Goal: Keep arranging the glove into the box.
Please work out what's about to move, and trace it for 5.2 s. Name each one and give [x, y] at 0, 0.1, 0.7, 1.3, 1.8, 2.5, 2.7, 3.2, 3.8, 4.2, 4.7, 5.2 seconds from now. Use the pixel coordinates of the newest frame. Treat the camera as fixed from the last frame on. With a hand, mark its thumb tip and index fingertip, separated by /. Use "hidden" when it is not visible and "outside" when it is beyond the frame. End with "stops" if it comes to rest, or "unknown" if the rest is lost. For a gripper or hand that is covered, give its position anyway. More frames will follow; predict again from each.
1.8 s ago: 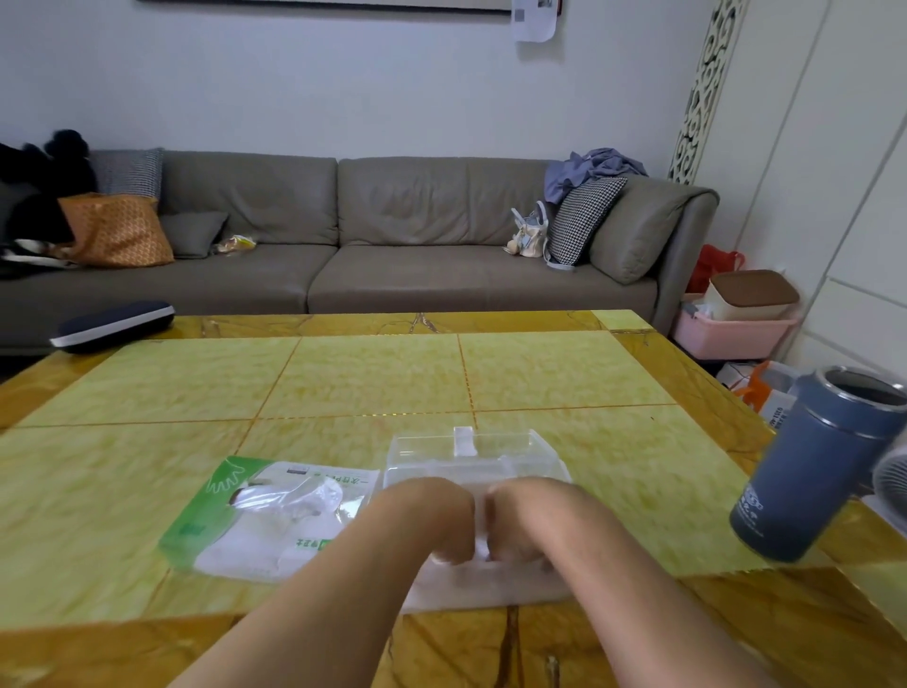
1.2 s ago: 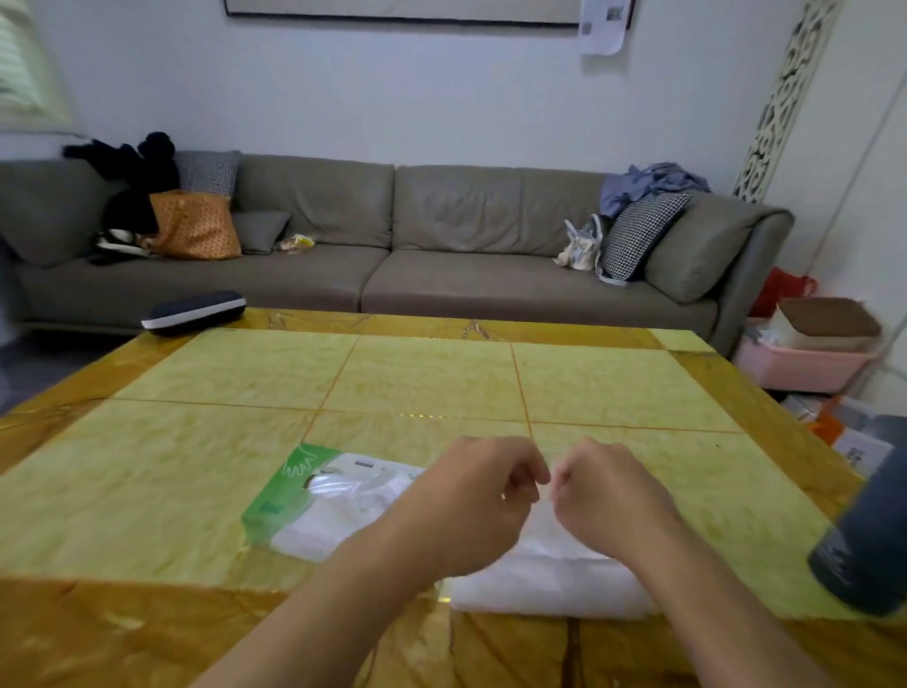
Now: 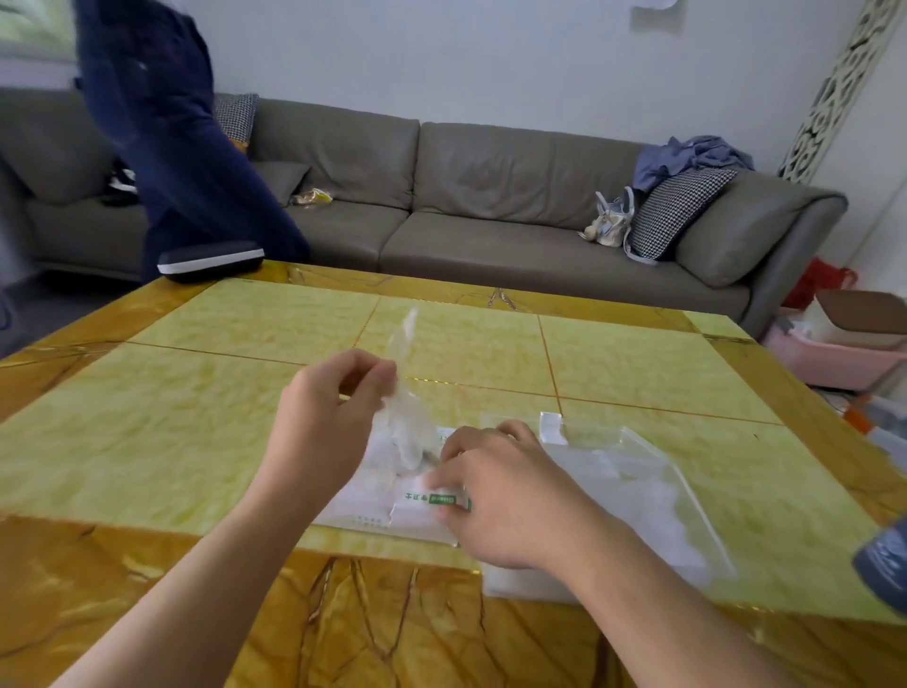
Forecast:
green and white glove carton: [371, 491] [369, 488] [368, 484] [334, 463] stops
clear plastic glove: [400, 404] [407, 405] [425, 363] [476, 383] [543, 406] [610, 475] [602, 486] [612, 507] [615, 537] [591, 539] [579, 534] [588, 552]
left hand: [386, 364]/[397, 386] [385, 360]/[397, 383] [385, 353]/[415, 379] [411, 342]/[471, 392] [472, 436]/[488, 413] [565, 481]/[566, 496] [558, 499]/[553, 490] [595, 532]/[587, 508] [597, 544]/[573, 535] [561, 522]/[573, 514] [537, 524]/[547, 528] [565, 511]/[566, 537]
right hand: [431, 489]/[413, 471] [432, 491]/[416, 471] [453, 492]/[420, 475] [543, 400]/[546, 407] [621, 400]/[618, 404] [648, 465]/[645, 475] [654, 471]/[653, 484] [661, 488]/[657, 494] [638, 497]/[638, 507] [591, 528]/[595, 534] [612, 565]/[590, 518] [609, 549]/[584, 481]

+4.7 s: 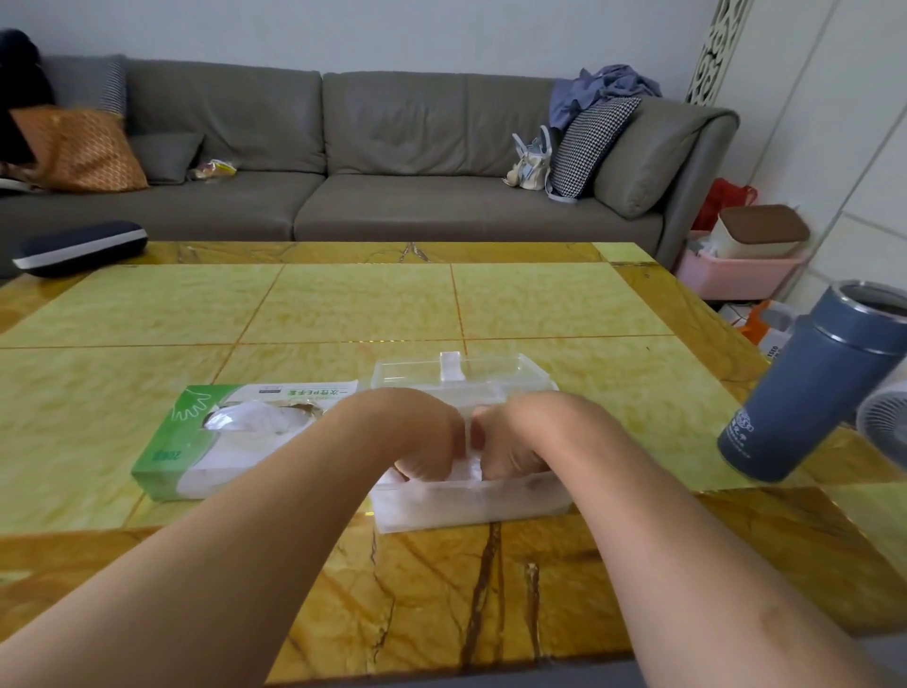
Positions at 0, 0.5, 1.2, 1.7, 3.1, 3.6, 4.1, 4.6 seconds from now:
green and white glove carton: [247, 438] [247, 438] [247, 438] [283, 452] [249, 445] [223, 436] stops
clear plastic glove: [468, 461] [472, 475] [438, 445] hidden hidden hidden hidden hidden
clear plastic glove: hidden hidden hidden [274, 416] [211, 316] [343, 349] [327, 338] [406, 379]
clear plastic glove: hidden hidden hidden hidden [167, 302] [305, 359] [286, 355] [254, 390]
left hand: [424, 459]/[443, 462] [448, 442]/[449, 465] [340, 376]/[372, 370] [268, 377]/[276, 387] [169, 284]/[186, 300] [273, 325]/[302, 364] [233, 340]/[254, 360] [192, 364]/[166, 411]
right hand: [496, 483]/[486, 446] [493, 469]/[477, 413] [491, 392]/[466, 409] [321, 476]/[292, 449] [323, 486]/[291, 460] [350, 351]/[343, 371] [376, 338]/[382, 347] [441, 322]/[414, 337]

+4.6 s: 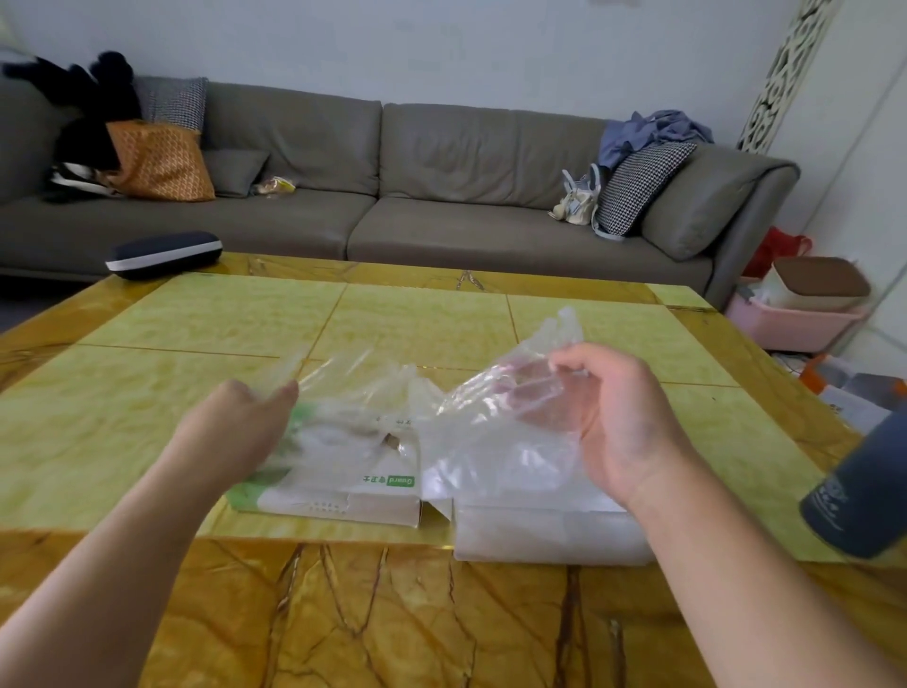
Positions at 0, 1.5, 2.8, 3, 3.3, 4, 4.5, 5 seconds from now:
green and white glove carton: [333, 465] [333, 465] [333, 465] [333, 465] [333, 465] [343, 463] [304, 453] [304, 453]
clear plastic glove: [507, 418] [587, 489] [542, 490] [540, 496] [544, 507] [520, 491] hidden hidden
clear plastic glove: [340, 411] [317, 437] [317, 437] [317, 437] [317, 437] [306, 418] [375, 320] [456, 388]
left hand: [287, 381]/[255, 423] [541, 432]/[568, 438] [502, 486]/[520, 481] [503, 487]/[514, 488] [515, 481]/[518, 489] [323, 462]/[359, 420] [324, 329]/[367, 302] [409, 410]/[418, 382]
right hand: [545, 364]/[519, 377] [588, 423]/[587, 427] [563, 504]/[553, 495] [558, 517]/[562, 515] [550, 498]/[554, 500] [546, 433]/[524, 443] [494, 365]/[473, 401] [506, 404]/[514, 370]

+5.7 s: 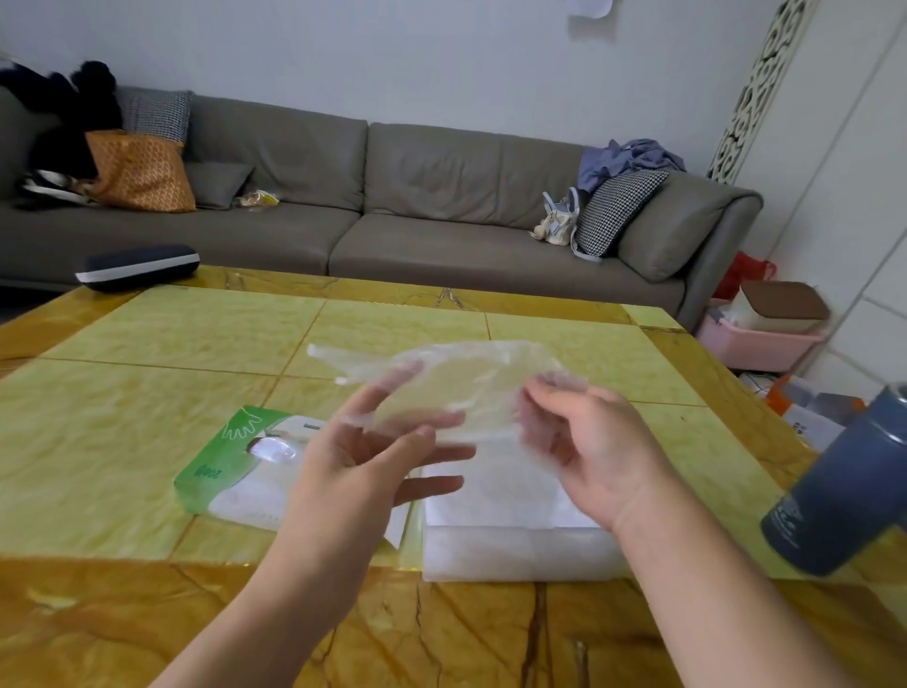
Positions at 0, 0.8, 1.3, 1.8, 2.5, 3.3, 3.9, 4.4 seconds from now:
clear plastic glove: [461, 390] [545, 478] [546, 481] [547, 473] [552, 488] [520, 503] [513, 514] [505, 513]
left hand: [425, 430]/[422, 372] [526, 518]/[531, 479] [521, 540]/[528, 483] [536, 451]/[520, 386] [525, 477]/[532, 452] [502, 517]/[519, 466] [477, 514]/[487, 465] [466, 448]/[491, 431]
right hand: [525, 388]/[521, 385] [578, 442]/[591, 465] [604, 461]/[606, 456] [610, 474]/[601, 465] [609, 465]/[603, 464] [560, 489]/[564, 491] [546, 521]/[541, 509] [558, 462]/[537, 461]

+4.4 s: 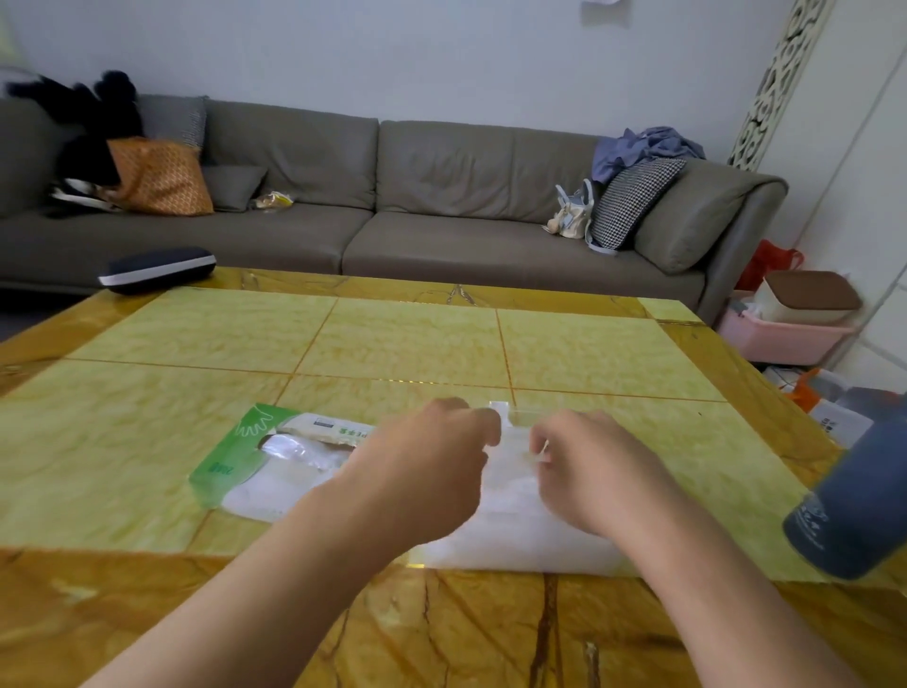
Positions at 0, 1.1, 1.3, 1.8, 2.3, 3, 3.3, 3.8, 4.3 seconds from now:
green and white glove carton: [291, 465] [300, 489] [293, 490] [302, 469] stops
clear plastic glove: hidden [317, 448] [304, 408] [291, 355] [397, 389] [491, 421] [518, 442] [550, 456] [540, 482]
left hand: [471, 445]/[497, 428] [313, 427]/[311, 435] [264, 383]/[297, 381] [242, 336]/[261, 333] [331, 398]/[361, 394] [404, 473]/[435, 406] [487, 380]/[524, 363] [522, 493]/[526, 466] [524, 521]/[510, 473]
right hand: [565, 459]/[544, 459] [370, 530]/[315, 488] [376, 535]/[326, 504] [403, 471]/[372, 479] [497, 369]/[497, 398] [594, 378]/[571, 394] [591, 413]/[570, 424] [598, 414]/[589, 436] [595, 426]/[595, 417]

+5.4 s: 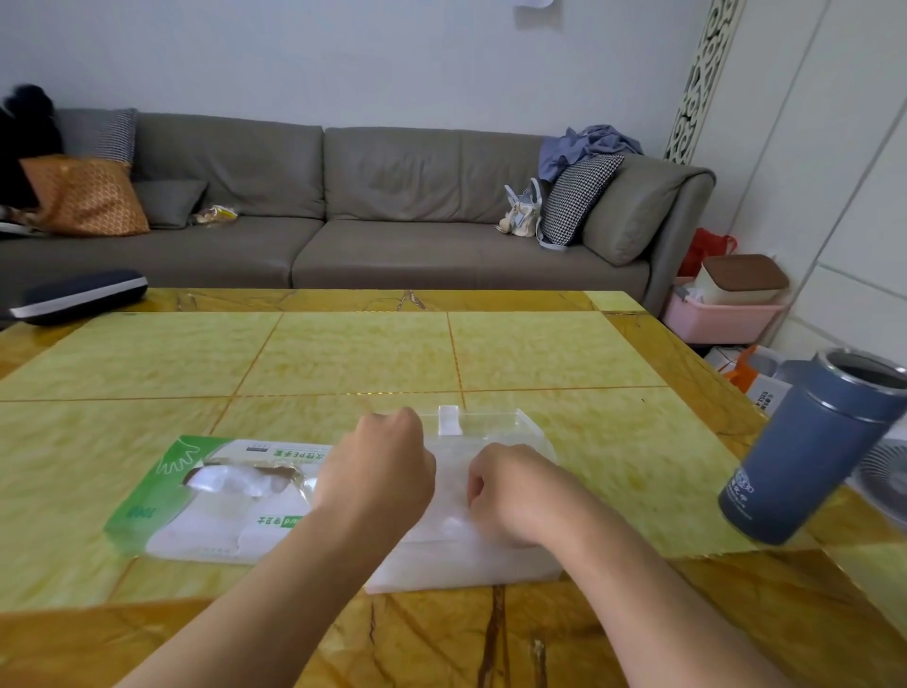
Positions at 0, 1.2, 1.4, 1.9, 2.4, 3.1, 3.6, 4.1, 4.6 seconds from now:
green and white glove carton: [231, 499] [231, 499] [231, 499] [231, 499] [216, 515] [207, 531] [205, 535] stops
clear plastic glove: [451, 511] [472, 515] [472, 518] [451, 506] hidden hidden hidden hidden hidden
clear plastic glove: hidden hidden hidden hidden hidden [260, 492] [245, 478] [253, 399] [368, 397]
left hand: [406, 437]/[402, 446] [412, 513]/[446, 485] [416, 514]/[445, 473] [385, 457]/[419, 430] [251, 486]/[258, 486] [255, 457]/[253, 469] [227, 443]/[238, 447] [196, 395]/[224, 394] [270, 423]/[301, 417]
right hand: [494, 499]/[482, 508] [507, 534]/[512, 519] [512, 526]/[512, 521] [514, 470]/[484, 461] [323, 550]/[261, 521] [344, 533]/[265, 521] [340, 546]/[267, 528] [345, 518]/[297, 523] [404, 393]/[399, 418]

